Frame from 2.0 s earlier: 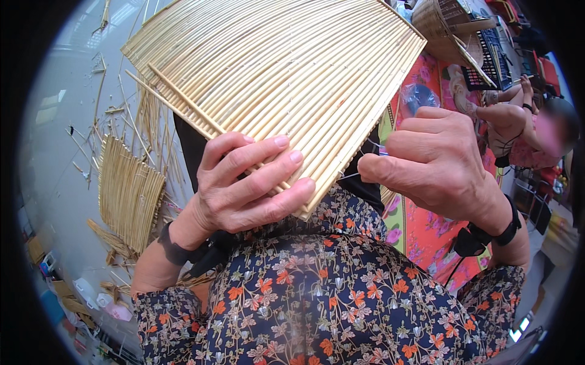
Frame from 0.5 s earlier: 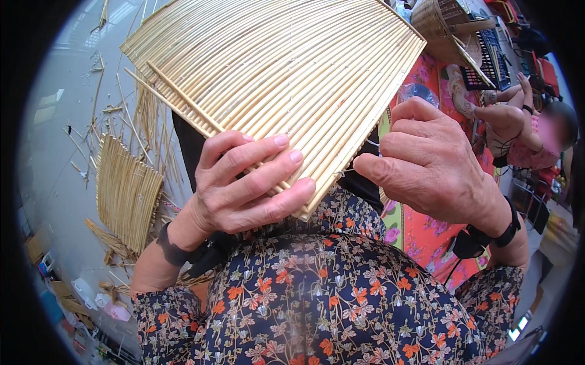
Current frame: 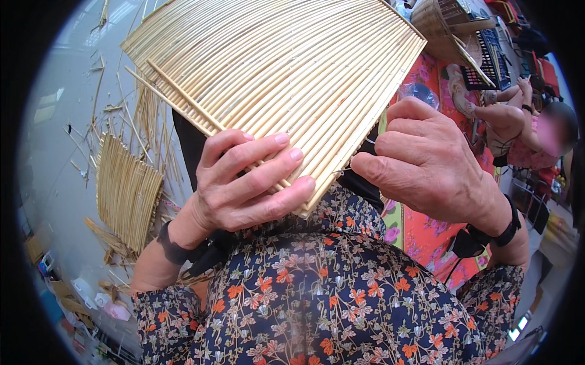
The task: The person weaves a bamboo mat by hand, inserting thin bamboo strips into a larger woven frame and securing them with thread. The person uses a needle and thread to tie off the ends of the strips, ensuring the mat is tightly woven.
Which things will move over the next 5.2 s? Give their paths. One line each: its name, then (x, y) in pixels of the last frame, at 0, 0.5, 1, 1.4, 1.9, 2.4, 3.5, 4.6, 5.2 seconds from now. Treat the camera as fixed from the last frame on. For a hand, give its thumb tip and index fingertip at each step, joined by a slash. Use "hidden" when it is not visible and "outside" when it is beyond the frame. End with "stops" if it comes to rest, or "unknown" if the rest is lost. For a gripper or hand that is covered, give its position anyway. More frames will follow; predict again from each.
woven bamboo mat with edge strips: (279, 80) (279, 79) (280, 78) (279, 78) (279, 79) (305, 50) (176, 68) (169, 112) (180, 112)
needle with white thread: (346, 169) (350, 167) (348, 168) (347, 168) (336, 169) (332, 16) (234, 20) (192, 34) (246, 67)
right hand: (377, 183)/(355, 160) (380, 182)/(361, 161) (379, 182)/(359, 161) (380, 183)/(359, 160) (369, 172)/(355, 157) outside (245, 11)/(230, 19) (203, 51)/(182, 37) unknown

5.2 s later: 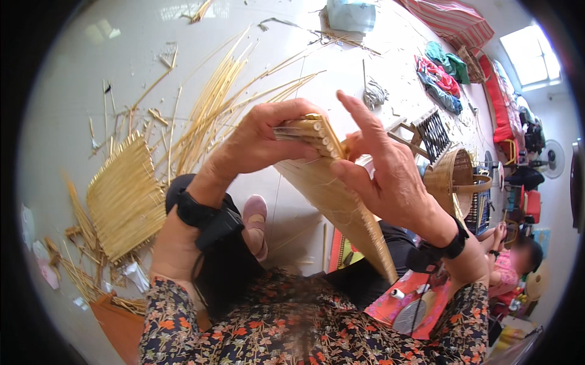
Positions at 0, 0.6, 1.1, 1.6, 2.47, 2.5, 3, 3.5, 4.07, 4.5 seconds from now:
woven bamboo mat with edge strips: (333, 193) (340, 210) (364, 207) (375, 207) (378, 198) (377, 198) (374, 194) (380, 197) (398, 151) (391, 138)
needle with white thread: (381, 197) (407, 235) (385, 237) (368, 260) (404, 247) (404, 247) (375, 272) (357, 267) (393, 180) (391, 150)
left hand: (316, 156)/(327, 125) (376, 274)/(394, 267) (353, 270)/(367, 263) (361, 266)/(379, 259) (363, 259)/(380, 254) (363, 259)/(380, 254) (362, 259)/(376, 255) (363, 256)/(380, 250) (371, 162)/(379, 117) (361, 145)/(366, 99)
right hand: (337, 169)/(350, 93) (391, 216)/(398, 201) (360, 277)/(358, 264) (360, 261)/(358, 252) (413, 251)/(413, 248) (414, 250)/(414, 248) (404, 266)/(396, 270) (381, 267)/(378, 268) (396, 197)/(396, 189) (393, 174)/(393, 161)

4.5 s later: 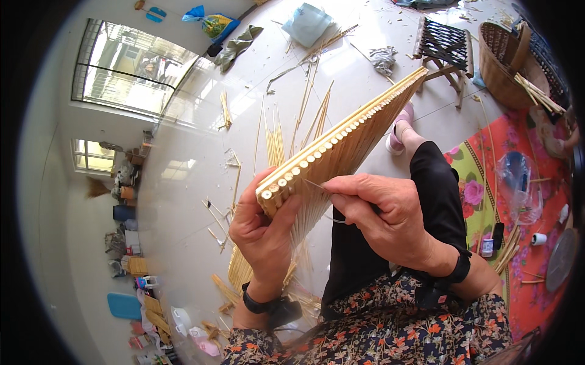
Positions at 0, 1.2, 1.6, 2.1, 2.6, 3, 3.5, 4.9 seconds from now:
woven bamboo mat with edge strips: (334, 155) (335, 156) (338, 161) (337, 163) (337, 165) (356, 172) (358, 196) (380, 204)
needle with white thread: (315, 184) (308, 186) (316, 194) (314, 199) (319, 201) (350, 223) hidden hidden
left hand: (294, 198)/(265, 166) (290, 199)/(261, 169) (297, 208)/(269, 177) unknown
right hand: (338, 200)/(329, 189) (328, 200)/(321, 191) (340, 205)/(325, 195) (336, 210)/(322, 200) (340, 213)/(326, 205) (364, 232)/(353, 222) (406, 254)/(400, 257) (421, 272)/(406, 266)

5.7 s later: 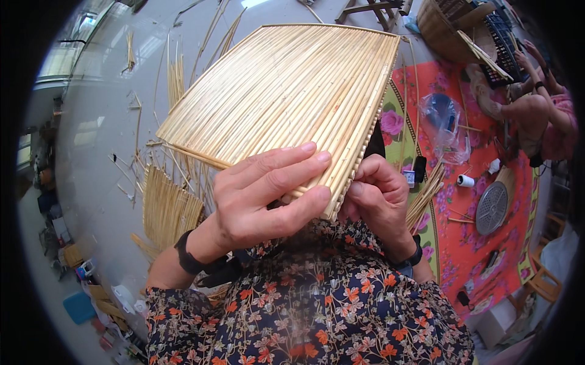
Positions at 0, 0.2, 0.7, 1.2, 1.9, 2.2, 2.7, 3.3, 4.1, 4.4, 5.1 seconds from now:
woven bamboo mat with edge strips: (288, 100) (289, 96) (302, 85) (308, 80) (294, 90) (286, 85) (284, 87) (274, 88) (283, 85) (275, 93) (258, 124)
needle with white thread: hidden hidden hidden hidden hidden hidden (348, 165) (336, 160) (407, 53) (315, 135) (256, 195)
left hand: (317, 194)/(317, 188) (323, 186)/(323, 180) (330, 166)/(340, 154) (338, 165)/(346, 157) (340, 185)/(345, 184) (341, 181)/(345, 182) (338, 183)/(341, 182) (322, 179)/(328, 170) (320, 170)/(323, 163) (309, 179)/(310, 176) (210, 203)/(212, 195)
right hand: (351, 183)/(342, 174) (358, 176)/(353, 168) (367, 154)/(363, 152) (371, 150)/(363, 140) (360, 142)/(342, 128) (359, 144)/(339, 125) (359, 170)/(362, 158) (342, 175)/(344, 166) unknown

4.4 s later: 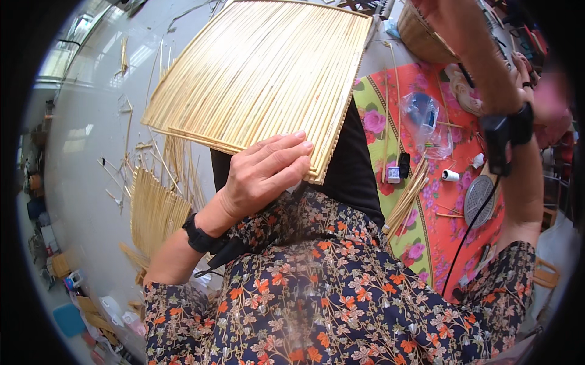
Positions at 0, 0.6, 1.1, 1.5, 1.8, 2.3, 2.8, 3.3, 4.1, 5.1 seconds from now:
woven bamboo mat with edge strips: (267, 80) (249, 112) (268, 108) (256, 111) (249, 112) (246, 112) stops
needle with white thread: (310, 107) (246, 186) (255, 177) (254, 178) (231, 187) outside (220, 195) (217, 197) stops
left hand: (300, 166)/(302, 161) (198, 198)/(200, 188) (188, 188)/(162, 168) (202, 199)/(210, 172) (207, 194)/(220, 186) (206, 190)/(221, 186) (205, 193)/(223, 192) (204, 192)/(221, 191) (209, 193)/(222, 194) (211, 193)/(224, 195)
right hand: outside (260, 182)/(265, 184) (272, 185)/(274, 187) (272, 182)/(270, 183) (240, 191)/(242, 191) outside (230, 196)/(227, 191) (231, 197)/(221, 196) (223, 198)/(226, 199) (226, 199)/(224, 201)

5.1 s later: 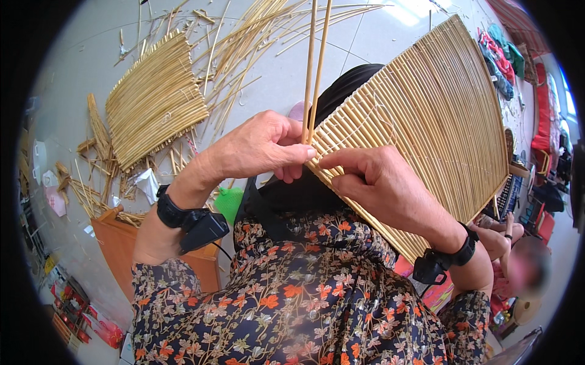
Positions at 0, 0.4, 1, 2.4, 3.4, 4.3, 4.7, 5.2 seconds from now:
woven bamboo mat with edge strips: (420, 135) (421, 136) (424, 135) (441, 170) (468, 148) (458, 71) (451, 69) (470, 51)
needle with white thread: (319, 165) (327, 175) hidden (399, 230) (473, 144) (479, 103) (480, 130) (499, 90)
left hand: (315, 153)/(313, 159) (314, 153)/(314, 150) (314, 153)/(315, 136) (375, 210)/(380, 208) (445, 147)/(467, 131) (461, 89)/(478, 77) (463, 121)/(477, 114) (481, 79)/outside
right hand: (343, 179)/(326, 172) (336, 177)/(335, 176) (322, 178)/(331, 180) (423, 237)/(418, 232) (485, 138)/(477, 136) (489, 103)/(487, 100) (484, 129)/(485, 126) (501, 91)/(499, 88)

